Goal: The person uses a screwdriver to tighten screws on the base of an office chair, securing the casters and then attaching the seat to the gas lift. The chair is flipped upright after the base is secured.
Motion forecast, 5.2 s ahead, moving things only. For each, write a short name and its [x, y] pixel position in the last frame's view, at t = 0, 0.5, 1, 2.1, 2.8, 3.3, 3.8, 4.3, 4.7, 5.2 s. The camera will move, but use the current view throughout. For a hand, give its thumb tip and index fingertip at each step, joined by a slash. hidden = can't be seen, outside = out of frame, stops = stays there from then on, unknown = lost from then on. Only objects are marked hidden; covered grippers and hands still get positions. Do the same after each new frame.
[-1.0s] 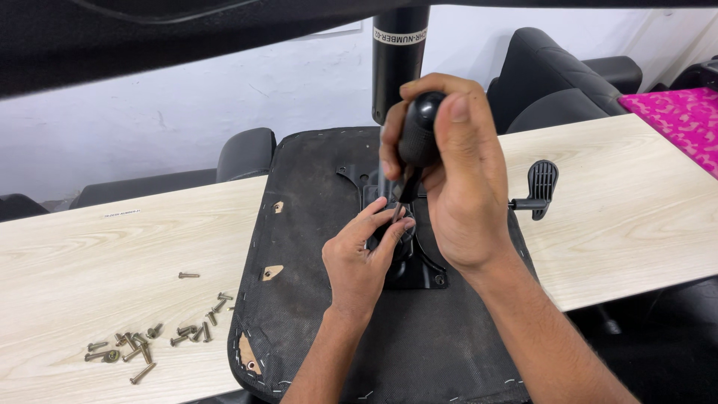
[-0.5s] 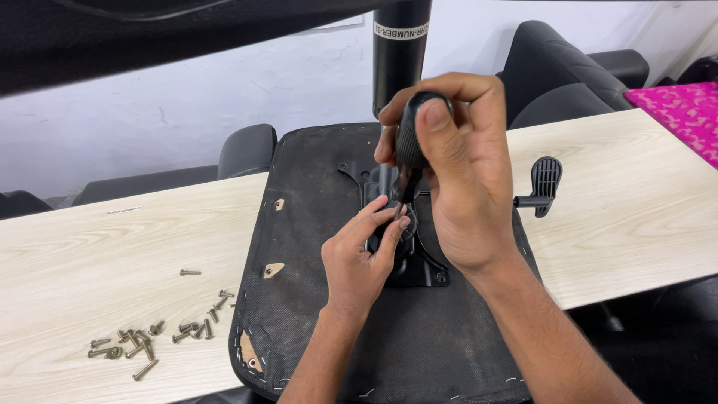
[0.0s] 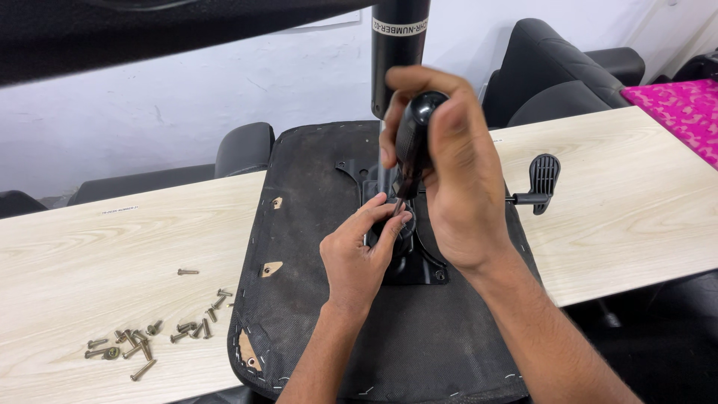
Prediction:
right hand: [457, 113]/[392, 87] [431, 120]/[396, 95] [419, 124]/[415, 84] [400, 137]/[402, 120] [453, 119]/[419, 100] [449, 126]/[396, 115] [451, 122]/[405, 106] [443, 120]/[431, 111] [400, 155]/[398, 97] [395, 152]/[410, 100]

